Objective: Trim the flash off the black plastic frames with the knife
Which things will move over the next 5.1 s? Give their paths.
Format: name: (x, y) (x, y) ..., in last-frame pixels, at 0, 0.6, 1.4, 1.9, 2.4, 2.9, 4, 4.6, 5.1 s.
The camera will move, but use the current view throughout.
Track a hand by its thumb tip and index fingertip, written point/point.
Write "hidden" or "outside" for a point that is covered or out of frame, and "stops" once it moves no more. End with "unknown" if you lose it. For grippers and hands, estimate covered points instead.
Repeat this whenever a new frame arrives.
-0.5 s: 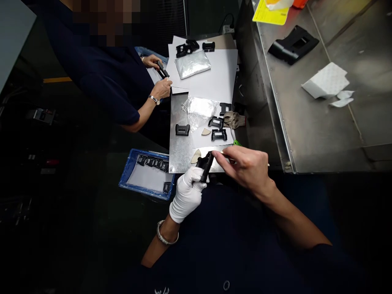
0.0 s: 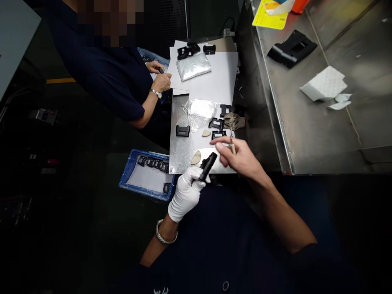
black plastic frame: (207, 167) (185, 165) (192, 167) (198, 171) (199, 173) (189, 172) (184, 172) (178, 193) (179, 194)
thin metal trimming knife: (227, 145) (216, 160) (202, 173) (208, 166) (210, 159) (219, 145) (222, 160) stops
green air blow gun: (232, 148) (232, 148) (232, 148) (232, 148) (232, 148) hidden (236, 145) (214, 189) (208, 190)
left hand: (205, 180)/(205, 181) (197, 171)/(190, 151) (205, 171)/(189, 148) (207, 174)/(196, 151) (207, 175)/(198, 151) (198, 170)/(191, 150) (186, 171)/(185, 173) (178, 198)/(179, 195) (178, 201)/(180, 196)
right hand: (213, 144)/(212, 147) (213, 166)/(209, 164) (201, 173)/(206, 180) (203, 163)/(208, 170) (209, 157)/(212, 164) (218, 144)/(219, 152) (234, 152)/(237, 148) (212, 192)/(219, 192) (209, 194)/(214, 193)

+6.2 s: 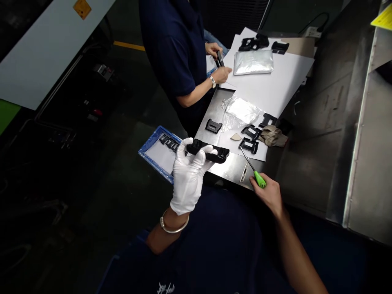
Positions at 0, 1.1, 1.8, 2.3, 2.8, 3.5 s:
black plastic frame: (208, 151) (208, 157) (214, 157) (213, 154) (198, 157) hidden
green air blow gun: (258, 178) (260, 188) (264, 189) (263, 189) (255, 198) (269, 173)
left hand: (202, 152)/(196, 139) (206, 151)/(195, 145) (209, 155)/(199, 148) (224, 163)/(198, 145) (206, 169)/(207, 156) unknown
right hand: (250, 177)/(258, 185) (247, 185)/(252, 190) (250, 185)/(255, 191) (251, 185)/(256, 191) (243, 197)/(246, 202) (260, 175)/(262, 175)

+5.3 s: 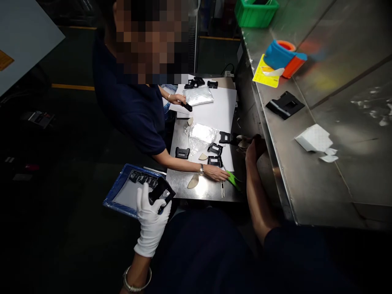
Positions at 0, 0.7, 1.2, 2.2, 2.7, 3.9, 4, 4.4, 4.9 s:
black plastic frame: (160, 194) (193, 203) (196, 204) (198, 202) (198, 202) (196, 203) (195, 203) (194, 203) (192, 202)
gray work glove with red-trimmed cuff: (244, 145) (231, 211) (242, 194) (235, 196) (235, 198) (234, 202) (235, 202) (235, 203) (234, 206)
left hand: (169, 200)/(165, 206) (200, 203)/(194, 202) (201, 205)/(197, 206) (201, 202)/(199, 202) (203, 203)/(198, 202) (200, 205)/(197, 207) (199, 205)/(196, 206) (199, 204)/(196, 206) (199, 205)/(192, 204)
right hand: (249, 134)/(245, 136) (231, 208)/(232, 203) (217, 205)/(213, 200) (211, 209)/(205, 207) (219, 207)/(215, 201) (212, 213)/(209, 208) (210, 214)/(207, 210) (209, 214)/(205, 210) (211, 217)/(207, 213)

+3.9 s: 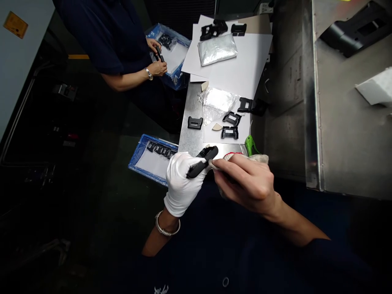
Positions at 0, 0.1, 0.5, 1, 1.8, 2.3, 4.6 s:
black plastic frame: (202, 162) (202, 162) (201, 162) (199, 161) (202, 162) (203, 160) (204, 149)
gray work glove with red-trimmed cuff: (245, 159) (245, 159) (246, 160) (245, 160) (245, 159) (247, 159) (246, 125)
left hand: (206, 164)/(203, 165) (206, 164)/(202, 164) (206, 164)/(202, 164) (206, 164)/(199, 162) (206, 163)/(203, 162) (206, 162)/(204, 162) (193, 150)/(200, 159)
right hand: (219, 170)/(215, 165) (216, 170)/(213, 166) (215, 171)/(211, 167) (217, 174)/(212, 168) (213, 167)/(208, 166) (214, 168)/(208, 164) (248, 152)/(249, 152)

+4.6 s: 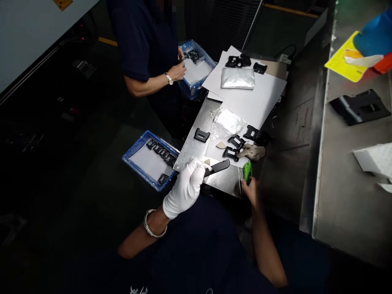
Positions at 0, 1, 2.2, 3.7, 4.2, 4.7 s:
black plastic frame: (215, 168) (214, 179) (214, 183) (197, 179) (186, 173) (194, 170)
green air blow gun: (247, 170) (247, 172) (247, 172) (247, 172) (248, 168) (261, 183)
left hand: (205, 166)/(209, 176) (221, 177)/(224, 181) (217, 191)/(223, 188) (194, 176)/(192, 187) (189, 177)/(190, 173) (199, 173)/(197, 168)
right hand: (246, 177)/(246, 177) (249, 188)/(217, 167) (271, 181)/(220, 164) (241, 173)/(239, 177) (247, 177)/(251, 175) (254, 184)/(255, 191)

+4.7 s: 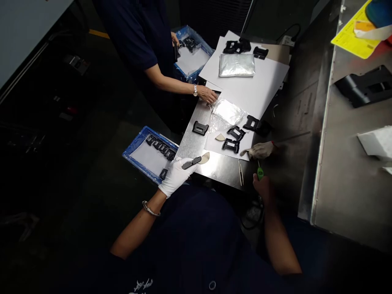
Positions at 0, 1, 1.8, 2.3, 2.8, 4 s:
black plastic frame: (192, 163) (186, 177) (192, 165) (207, 157) (225, 160) (218, 164)
green air blow gun: (260, 172) (226, 197) (249, 159) stops
small white tissue scrap: outside outside outside outside hidden (216, 166)
left hand: (197, 165)/(195, 161) (185, 179)/(184, 177) (192, 165)/(192, 168) (214, 163)/(217, 158) (233, 165)/(234, 158) (221, 165)/(225, 166)
right hand: (254, 175)/(255, 181) (223, 199)/(229, 202) (245, 162)/(253, 162) (330, 196)/(318, 182) unknown

